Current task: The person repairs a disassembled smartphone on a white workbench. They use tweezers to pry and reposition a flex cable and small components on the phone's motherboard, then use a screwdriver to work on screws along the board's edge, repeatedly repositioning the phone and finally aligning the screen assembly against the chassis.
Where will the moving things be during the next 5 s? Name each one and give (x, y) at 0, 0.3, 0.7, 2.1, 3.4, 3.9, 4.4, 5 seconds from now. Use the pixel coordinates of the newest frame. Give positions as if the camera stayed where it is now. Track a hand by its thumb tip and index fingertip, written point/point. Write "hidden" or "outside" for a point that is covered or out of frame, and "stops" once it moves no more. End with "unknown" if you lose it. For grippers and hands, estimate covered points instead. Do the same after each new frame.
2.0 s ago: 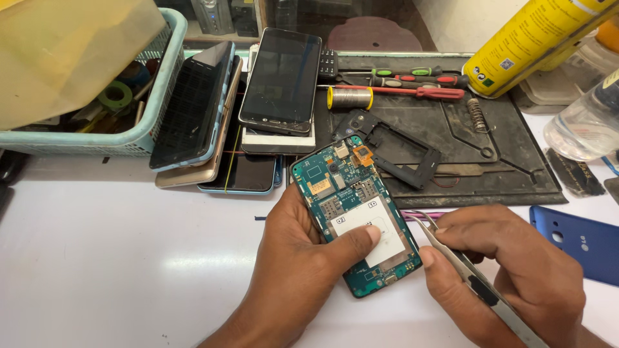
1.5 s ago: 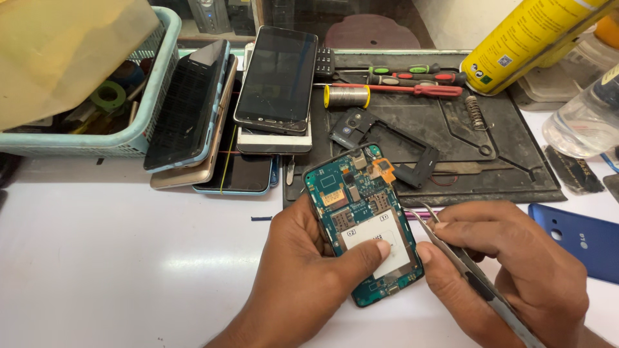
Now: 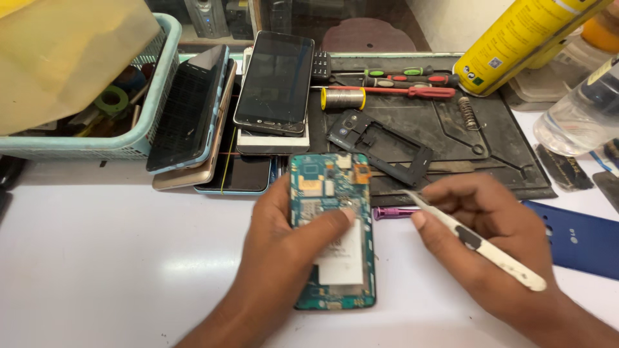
opened smartphone with green motherboard: (333, 231) (306, 218) (311, 218) (343, 237) (567, 292) (574, 298) (567, 297) (291, 290)
curved metal tweezers: (474, 242) (421, 290) (398, 302) (426, 225) stops
orange and black screwdriver: hidden hidden outside outside outside outside outside (412, 291)
left hand: (351, 212)/(345, 182) (297, 184)/(306, 160) (302, 197)/(304, 163) (335, 218)/(331, 178) (546, 284)/(547, 264) (547, 289)/(532, 284) (537, 281)/(519, 265) (278, 271)/(268, 224)
right hand: (423, 223)/(431, 200) (396, 292)/(375, 261) (392, 346)/(359, 266) (393, 243)/(407, 248) outside outside outside (429, 293)/(387, 250)

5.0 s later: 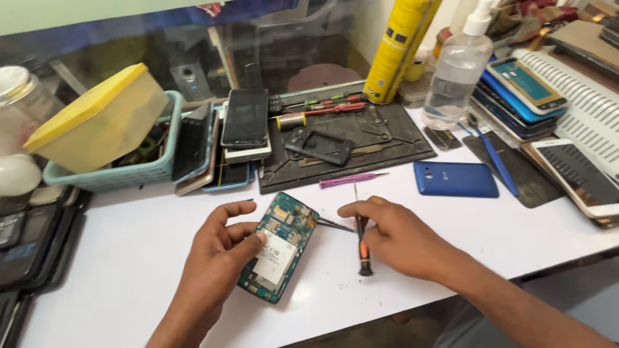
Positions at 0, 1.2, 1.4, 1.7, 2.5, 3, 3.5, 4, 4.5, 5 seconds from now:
opened smartphone with green motherboard: (277, 247) (316, 226) (302, 229) (297, 229) (308, 228) (309, 225) (305, 224) (307, 224) (314, 224) (314, 222)
orange and black screwdriver: (362, 237) (396, 152) (395, 158) (388, 170) (385, 188) (384, 202) (383, 204) (383, 207) (376, 270) (397, 221)
left hand: (265, 232)/(256, 208) (322, 253)/(316, 195) (308, 254)/(308, 191) (301, 259)/(300, 194) (309, 260)/(305, 197) (308, 258)/(306, 198) (310, 252)/(304, 195) (310, 252)/(305, 195) (315, 255)/(308, 196) (289, 259)/(291, 197)
right hand: (375, 237)/(344, 216) (375, 158)/(368, 168) (377, 169)/(376, 192) (370, 187)/(372, 206) (368, 215)/(365, 210) (366, 232)/(364, 228) (362, 234)/(362, 231) (363, 239)/(359, 232) (374, 293)/(372, 278) (380, 242)/(373, 226)

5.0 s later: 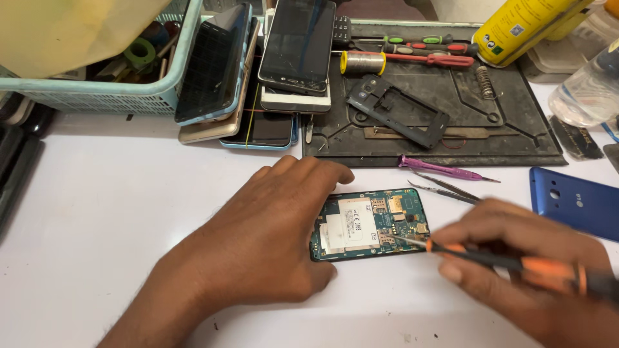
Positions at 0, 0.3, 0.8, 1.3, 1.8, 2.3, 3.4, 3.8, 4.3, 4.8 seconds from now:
opened smartphone with green motherboard: (368, 225) (364, 225) (365, 226) (365, 225) (367, 226) (379, 205) (373, 212) (366, 214) (371, 214) (373, 216)
orange and black screwdriver: (503, 263) (477, 219) (485, 235) (485, 234) (512, 204) (539, 168) (500, 192) (514, 190) (497, 200) (495, 201)
left hand: (322, 269)/(339, 182) (321, 264)/(338, 179) (322, 266)/(338, 182) (322, 265)/(338, 182) (333, 262)/(347, 175) (345, 230)/(334, 186) (326, 241)/(324, 215) (333, 267)/(334, 203) (304, 250)/(323, 180) (313, 251)/(329, 183)
right hand: (451, 273)/(443, 245) (432, 233)/(423, 224) (431, 252)/(423, 241) (432, 251)/(426, 242) (466, 207)/(452, 219) (536, 153)/(508, 168) (462, 175)/(455, 154) (472, 187)/(445, 163) (462, 205)/(450, 200) (459, 206)/(443, 214)

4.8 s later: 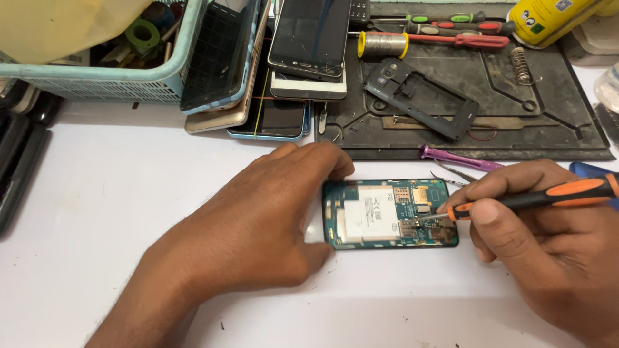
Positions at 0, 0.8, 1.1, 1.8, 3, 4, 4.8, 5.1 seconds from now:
opened smartphone with green motherboard: (390, 214) (379, 241) (379, 242) (354, 246) (355, 248) (344, 256) (343, 254) (349, 255)
orange and black screwdriver: (527, 200) (478, 214) (479, 204) (510, 196) (512, 196) (475, 179) (498, 180) (497, 175)
left hand: (324, 249)/(343, 177) (338, 296)/(351, 243) (348, 278)/(364, 232) (371, 308)/(366, 215) (375, 313)/(372, 221) (362, 314)/(363, 232) (358, 312)/(359, 233) (362, 308)/(363, 228)
right hand: (486, 205)/(466, 213) (449, 228)/(438, 231) (460, 210)/(439, 218) (474, 209)/(462, 208) (473, 204)/(478, 243) (457, 186)/(445, 197) (472, 188)/(465, 198) (477, 177)/(465, 200)

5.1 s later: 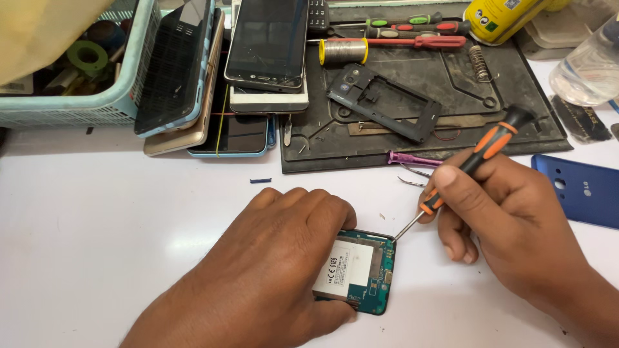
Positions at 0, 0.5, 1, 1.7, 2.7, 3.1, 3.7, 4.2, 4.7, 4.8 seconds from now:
opened smartphone with green motherboard: (327, 265) (323, 263) (324, 264) (321, 261) (321, 254) (323, 254) (331, 252) (337, 254) stops
orange and black screwdriver: (466, 171) (503, 223) (465, 168) (485, 166) (482, 193) (488, 190) (496, 188) (510, 179) stops
left hand: (343, 319)/(339, 237) (342, 318)/(339, 234) (338, 318)/(341, 234) (339, 312)/(336, 232) (353, 308)/(350, 213) (301, 302)/(295, 199) (273, 299)/(269, 234) (281, 300)/(279, 234) (278, 303)/(278, 230) (283, 302)/(281, 233)
right hand: (447, 175)/(439, 198) (450, 229)/(453, 209) (447, 170)/(437, 192) (461, 171)/(445, 193) (447, 216)/(439, 215) (450, 212)/(440, 215) (461, 202)/(457, 209) (486, 183)/(470, 198) stops

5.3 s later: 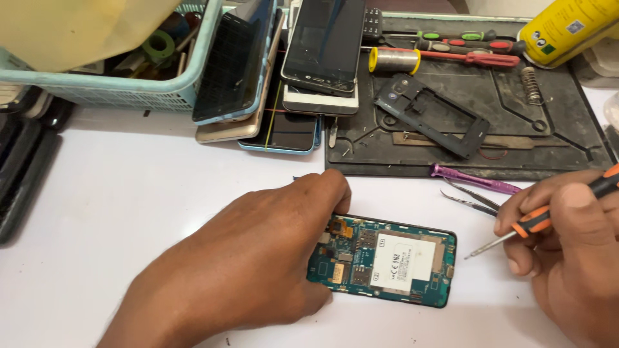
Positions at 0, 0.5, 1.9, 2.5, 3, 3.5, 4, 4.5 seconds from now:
opened smartphone with green motherboard: (381, 260) (402, 247) (373, 233) (378, 243) (378, 247) stops
orange and black screwdriver: (561, 207) (503, 206) (589, 193) (576, 235) (564, 266) (559, 211) (561, 248) (550, 265)
left hand: (319, 295)/(333, 216) (351, 282)/(370, 201) (393, 265)/(362, 169) (387, 274)/(389, 168) (384, 276)/(385, 173) (377, 279)/(380, 176) (382, 282)/(380, 176) (384, 280)/(378, 175)
right hand: (572, 187)/(538, 207) (494, 205)/(468, 216) (545, 193)/(529, 174) (533, 233)/(552, 200) (492, 250)/(515, 221) (506, 216)/(504, 201) (501, 234)/(528, 213) (479, 247)/(507, 221)

